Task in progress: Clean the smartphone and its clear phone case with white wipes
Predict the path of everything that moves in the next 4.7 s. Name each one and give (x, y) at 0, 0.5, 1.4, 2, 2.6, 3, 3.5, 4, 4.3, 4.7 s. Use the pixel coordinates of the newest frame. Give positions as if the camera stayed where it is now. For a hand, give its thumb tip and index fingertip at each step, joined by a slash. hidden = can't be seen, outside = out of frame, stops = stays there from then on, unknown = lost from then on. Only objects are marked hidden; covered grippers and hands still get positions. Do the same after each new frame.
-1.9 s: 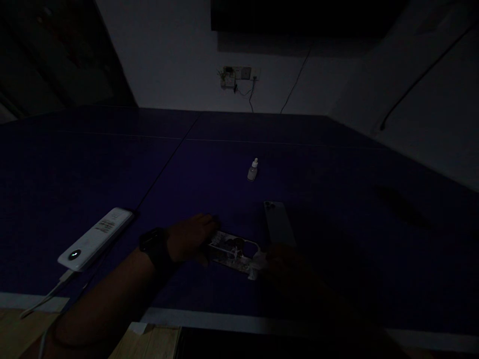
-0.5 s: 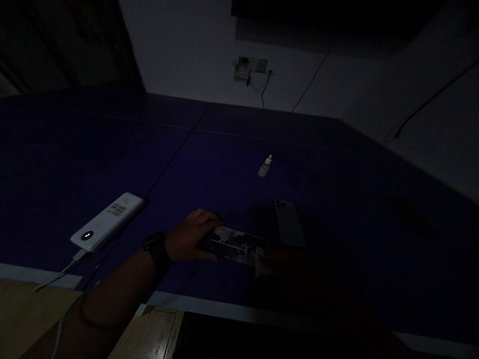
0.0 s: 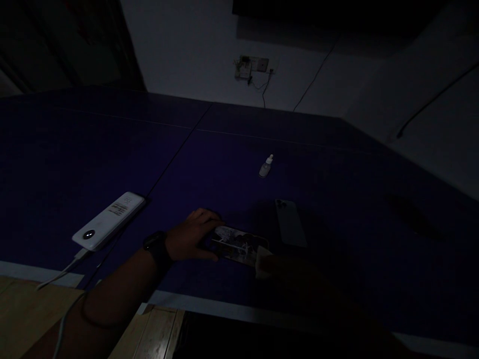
white wipe: (263, 262) (264, 258) (269, 260) (246, 256) (223, 250) (252, 251) (221, 242) (239, 238) (250, 236) (226, 233)
right hand: (276, 273)/(256, 268) (280, 274)/(260, 260) (284, 275)/(264, 263) (260, 272)/(240, 259) (235, 264)/(217, 254) (264, 260)/(246, 247) (231, 252)/(215, 247) unknown

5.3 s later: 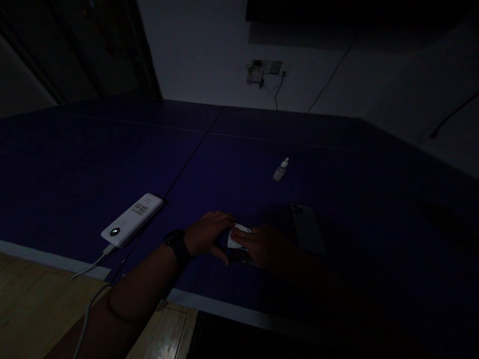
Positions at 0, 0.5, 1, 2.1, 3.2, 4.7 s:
white wipe: (239, 236) (238, 236) (238, 236) (250, 245) (255, 243) (280, 249)
right hand: (238, 252)/(231, 239) (239, 252)/(230, 238) (244, 250)/(229, 239) (263, 257)/(242, 246) (265, 255)/(251, 244) (248, 311)/(233, 293)

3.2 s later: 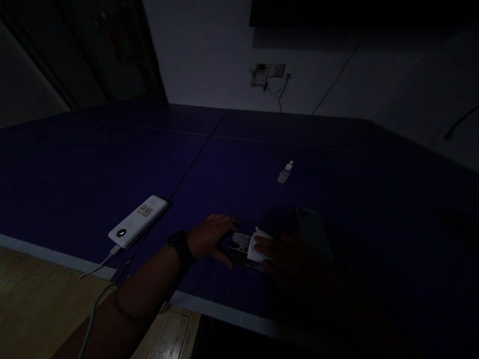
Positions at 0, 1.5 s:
white wipe: (259, 246) (285, 253)
left hand: (235, 277)/(241, 236) (233, 267)/(239, 233)
right hand: (269, 259)/(256, 248) (252, 317)/(236, 298)

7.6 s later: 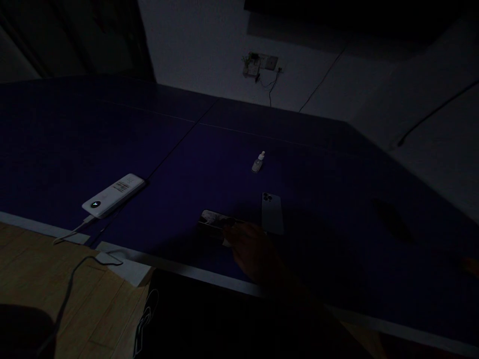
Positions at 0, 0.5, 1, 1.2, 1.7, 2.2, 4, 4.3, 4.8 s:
clear patterned phone case: (224, 226) (224, 226) (224, 226) (225, 228) (223, 226) (224, 225) (214, 187) stops
white wipe: (228, 237) (230, 234) (241, 233) (239, 240) (226, 233) (212, 221) (307, 250) (299, 245) (302, 240)
right hand: (234, 246)/(217, 234) (238, 244)/(228, 243) (249, 246)/(237, 238) (249, 255)/(233, 248) (232, 247)/(214, 239) (208, 235)/(193, 222) unknown

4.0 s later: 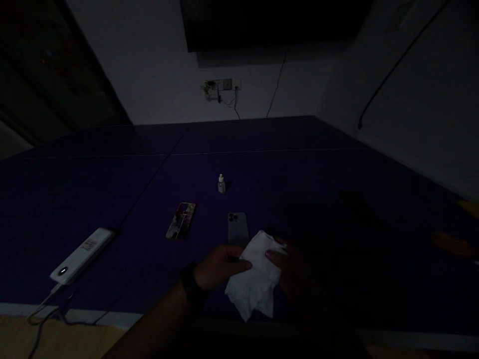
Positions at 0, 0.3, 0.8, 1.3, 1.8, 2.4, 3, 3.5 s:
white wipe: (254, 274) (256, 266) (260, 260) (250, 243) (246, 218) (250, 241) (243, 239) (250, 257)
left hand: (255, 267)/(257, 269) (248, 255)/(251, 259) (239, 261)/(243, 243) (236, 268)/(230, 209) (238, 265)/(231, 209) stops

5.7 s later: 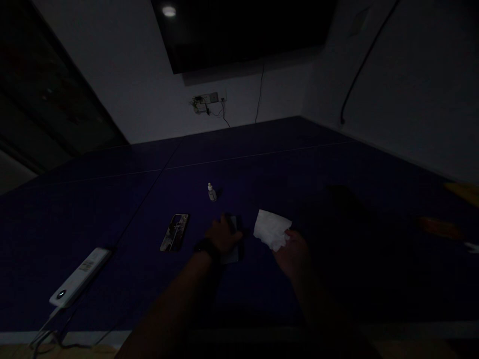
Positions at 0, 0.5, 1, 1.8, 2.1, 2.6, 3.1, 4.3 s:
white wipe: (272, 229) (271, 231) (267, 230) (260, 230) (266, 226) (239, 235) hidden (239, 243)
left hand: (244, 231)/(226, 216) (219, 220)/(234, 225) (225, 224)/(224, 218) (231, 235)/(221, 221) (228, 248)/(218, 225) (222, 283)/(219, 220) (226, 283)/(223, 220) (226, 281)/(222, 220)

